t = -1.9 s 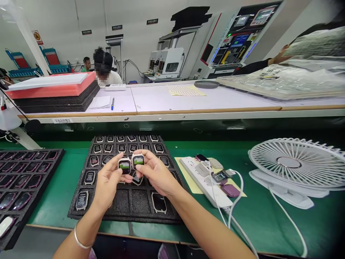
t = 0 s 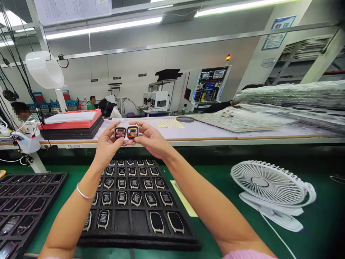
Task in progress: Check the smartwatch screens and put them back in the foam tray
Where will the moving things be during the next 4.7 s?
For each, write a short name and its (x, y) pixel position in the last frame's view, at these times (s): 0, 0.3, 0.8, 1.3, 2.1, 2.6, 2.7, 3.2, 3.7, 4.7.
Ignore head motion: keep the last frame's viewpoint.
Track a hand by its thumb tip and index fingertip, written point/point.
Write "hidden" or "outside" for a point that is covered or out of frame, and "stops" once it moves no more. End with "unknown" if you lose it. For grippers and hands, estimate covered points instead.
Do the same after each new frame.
silver smartwatch: (120, 132) (123, 166) (124, 171) (124, 172) (116, 186) (108, 198) (120, 195) (126, 210) (124, 220) hidden
silver smartwatch: (133, 132) (133, 164) (134, 169) (135, 170) (173, 200) (171, 193) (144, 189) (141, 203) (140, 216) hidden
silver smartwatch: (156, 222) (156, 222) (156, 222) (156, 222) (156, 222) (156, 222) (156, 222) hidden hidden (150, 202)
left hand: (127, 139)/(121, 122) (128, 171)/(124, 157) (128, 175)/(124, 163) (126, 174)/(125, 163) unknown
right hand: (133, 139)/(130, 124) (134, 170)/(131, 157) (134, 175)/(131, 164) (133, 174)/(131, 165) (180, 195)/(160, 198) (179, 193)/(163, 195) (152, 185)/(145, 188) (144, 214)/(137, 194) (142, 229)/(134, 209) (175, 227)/(172, 225)

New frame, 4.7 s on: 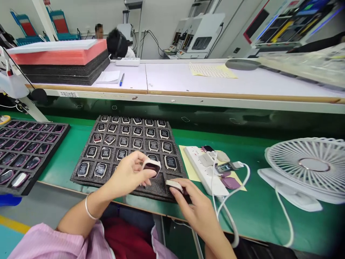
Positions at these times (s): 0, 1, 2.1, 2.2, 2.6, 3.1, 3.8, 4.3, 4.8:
silver smartwatch: (151, 168) (118, 151) (125, 151) stops
silver smartwatch: (175, 186) (129, 152) (141, 154) (142, 154) (142, 155) (142, 156) (143, 158) stops
left hand: (158, 173)/(149, 167) (125, 155)/(123, 141) (134, 154)/(131, 143) (134, 154)/(131, 142) (135, 155)/(131, 142) (136, 154)/(132, 143) stops
right hand: (173, 188)/(169, 184) (133, 157)/(129, 145) (147, 161)/(140, 145) (148, 161)/(140, 145) (148, 160)/(139, 146) (148, 161)/(139, 147) (148, 163)/(138, 148) stops

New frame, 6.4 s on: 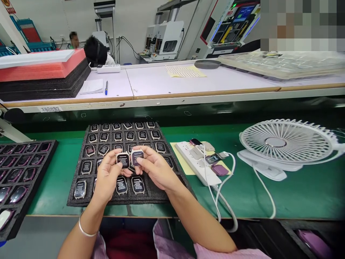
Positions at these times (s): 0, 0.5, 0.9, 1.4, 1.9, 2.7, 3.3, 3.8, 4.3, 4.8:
silver smartwatch: (123, 160) (122, 161) (124, 161) (127, 166) (133, 170) (142, 169) (115, 161) (86, 153) (108, 134) (106, 129)
silver smartwatch: (137, 158) (137, 158) (140, 157) (145, 160) (152, 166) (159, 165) (163, 155) (167, 145) (131, 132) (125, 127)
left hand: (124, 162)/(121, 151) (125, 161)/(120, 153) (127, 163)/(121, 152) (127, 164)/(125, 155) (135, 170)/(130, 158) (153, 182)/(140, 157) unknown
right hand: (136, 160)/(133, 150) (135, 163)/(132, 151) (134, 166)/(135, 150) (141, 160)/(139, 151) (148, 171)/(145, 156) (157, 173)/(154, 154) unknown

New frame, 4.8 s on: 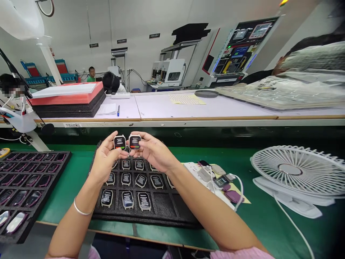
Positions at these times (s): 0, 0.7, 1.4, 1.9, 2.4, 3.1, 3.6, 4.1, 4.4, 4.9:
silver smartwatch: (120, 142) (119, 104) (123, 91) (122, 89) (123, 105) (132, 173) (133, 171) (133, 170) (133, 170) (126, 116)
silver smartwatch: (135, 142) (140, 99) (149, 84) (149, 83) (148, 100) (146, 169) (148, 168) (148, 168) (147, 167) (144, 111)
left hand: (123, 147)/(117, 132) (116, 104)/(118, 89) (126, 101)/(122, 72) (133, 101)/(121, 70) (134, 117)/(123, 92) (133, 174)/(130, 160) (133, 176)/(132, 159) (132, 177)/(132, 158) (132, 176)/(132, 158) (125, 125)/(125, 101)
right hand: (137, 142)/(132, 134) (146, 88)/(137, 88) (153, 97)/(144, 70) (153, 100)/(144, 69) (146, 115)/(141, 91) (142, 173)/(141, 161) (144, 174)/(143, 159) (143, 171)/(142, 159) (143, 172)/(142, 158) (150, 105)/(141, 102)

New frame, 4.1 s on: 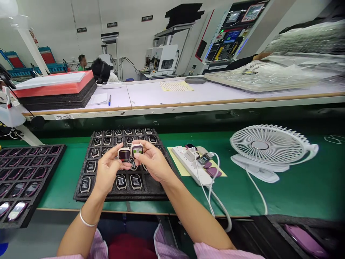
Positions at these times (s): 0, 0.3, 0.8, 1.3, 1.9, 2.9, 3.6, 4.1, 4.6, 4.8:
silver smartwatch: (124, 155) (124, 154) (113, 102) (108, 67) (120, 103) (126, 152) (127, 153) (127, 154) stops
silver smartwatch: (137, 151) (137, 150) (130, 97) (130, 60) (139, 98) (140, 150) (141, 151) (141, 153) stops
left hand: (123, 160)/(123, 144) (123, 159)/(123, 144) (112, 111)/(112, 88) (117, 78)/(107, 44) (130, 112)/(118, 87) (129, 154)/(126, 143) (130, 156)/(127, 144) unknown
right hand: (133, 154)/(132, 144) (133, 155)/(132, 143) (135, 90)/(127, 88) (134, 57)/(125, 46) (140, 110)/(134, 87) (139, 155)/(136, 143) (140, 157)/(137, 145) unknown

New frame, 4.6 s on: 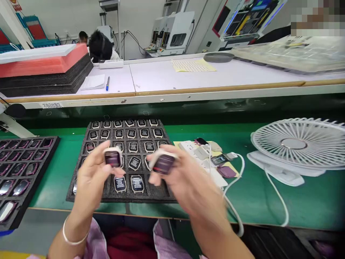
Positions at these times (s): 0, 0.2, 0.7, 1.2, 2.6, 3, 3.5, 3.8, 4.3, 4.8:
silver smartwatch: (126, 157) (126, 157) (128, 157) (129, 162) (128, 162) (129, 161) (126, 164) (125, 161) (126, 159) (128, 160)
silver smartwatch: (144, 155) (144, 155) (144, 156) (145, 159) stops

